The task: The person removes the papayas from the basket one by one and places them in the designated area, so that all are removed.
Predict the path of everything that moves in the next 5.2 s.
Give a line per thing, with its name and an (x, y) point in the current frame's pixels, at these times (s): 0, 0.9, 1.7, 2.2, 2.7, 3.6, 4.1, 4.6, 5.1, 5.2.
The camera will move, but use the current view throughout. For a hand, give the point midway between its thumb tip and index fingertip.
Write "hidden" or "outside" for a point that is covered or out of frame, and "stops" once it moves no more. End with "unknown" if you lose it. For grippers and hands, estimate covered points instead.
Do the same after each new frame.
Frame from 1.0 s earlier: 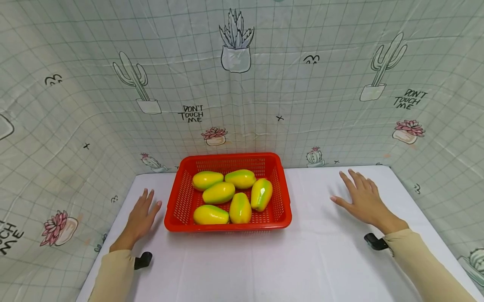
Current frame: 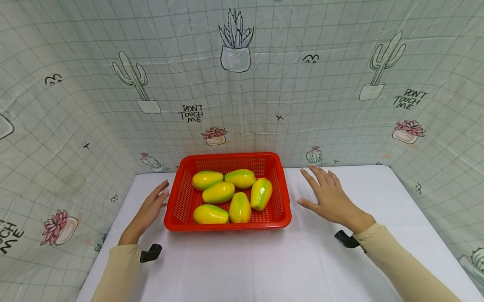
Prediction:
right hand: (302, 185) (282, 183) (269, 184) (262, 184) (257, 185) (253, 187) (255, 191) (256, 195) (256, 190) (256, 187)

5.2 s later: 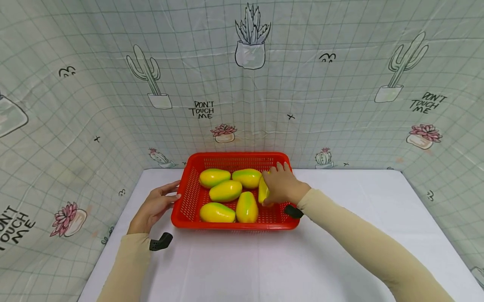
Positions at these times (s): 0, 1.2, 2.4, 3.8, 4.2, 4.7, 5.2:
yellow-green papaya: (267, 190) (317, 176) (338, 189) (322, 189) (321, 189) (319, 188) (312, 187)
right hand: (265, 187) (315, 175) (335, 187) (319, 187) (317, 187) (315, 186) (313, 185)

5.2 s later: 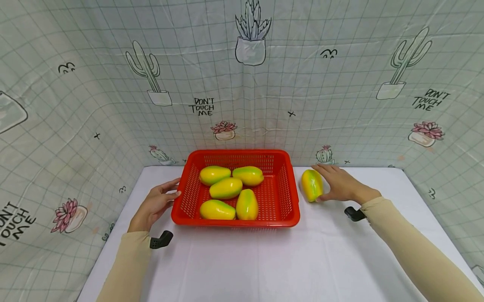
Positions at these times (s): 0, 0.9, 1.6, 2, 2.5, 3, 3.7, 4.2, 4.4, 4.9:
yellow-green papaya: (247, 206) (247, 206) (247, 206) (247, 206) (247, 206) (247, 205) (247, 205) (253, 195) (260, 190) (283, 176)
right hand: (314, 183) (282, 179) (256, 188) (250, 192) (246, 196) (246, 202) (247, 205) (252, 195) (258, 189) (284, 176)

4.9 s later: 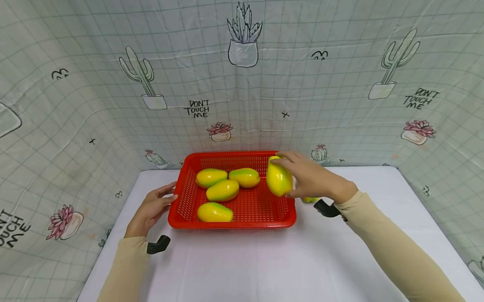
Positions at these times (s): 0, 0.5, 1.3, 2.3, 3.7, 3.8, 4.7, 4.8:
yellow-green papaya: (279, 177) (308, 176) (335, 183) (336, 190) (332, 191) (332, 191) (332, 187) (332, 187)
right hand: (280, 177) (308, 177) (334, 185) (335, 189) (328, 190) (328, 190) (316, 179) (312, 178)

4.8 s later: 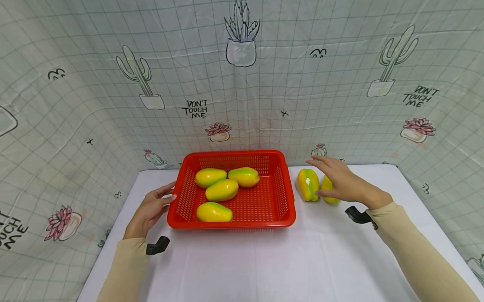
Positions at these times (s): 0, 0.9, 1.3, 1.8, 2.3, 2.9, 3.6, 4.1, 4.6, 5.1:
yellow-green papaya: (244, 177) (244, 177) (244, 177) (244, 177) (244, 177) (243, 178) (248, 181) (253, 184) (255, 188) (255, 189)
right hand: (312, 177) (270, 172) (254, 172) (247, 174) (245, 176) (242, 176) (246, 185) (253, 186) (254, 191) (253, 191)

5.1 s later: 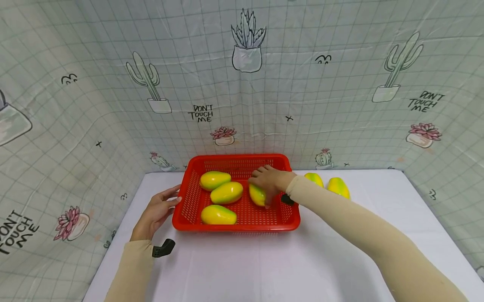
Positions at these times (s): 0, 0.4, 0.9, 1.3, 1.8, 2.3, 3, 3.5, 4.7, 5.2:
yellow-green papaya: (259, 192) (262, 186) (279, 179) (299, 178) (326, 184) (349, 188) (369, 192) (366, 196) (363, 197) (361, 195)
right hand: (257, 194) (260, 189) (276, 181) (295, 180) (323, 185) (346, 190) (365, 193) (361, 196) stops

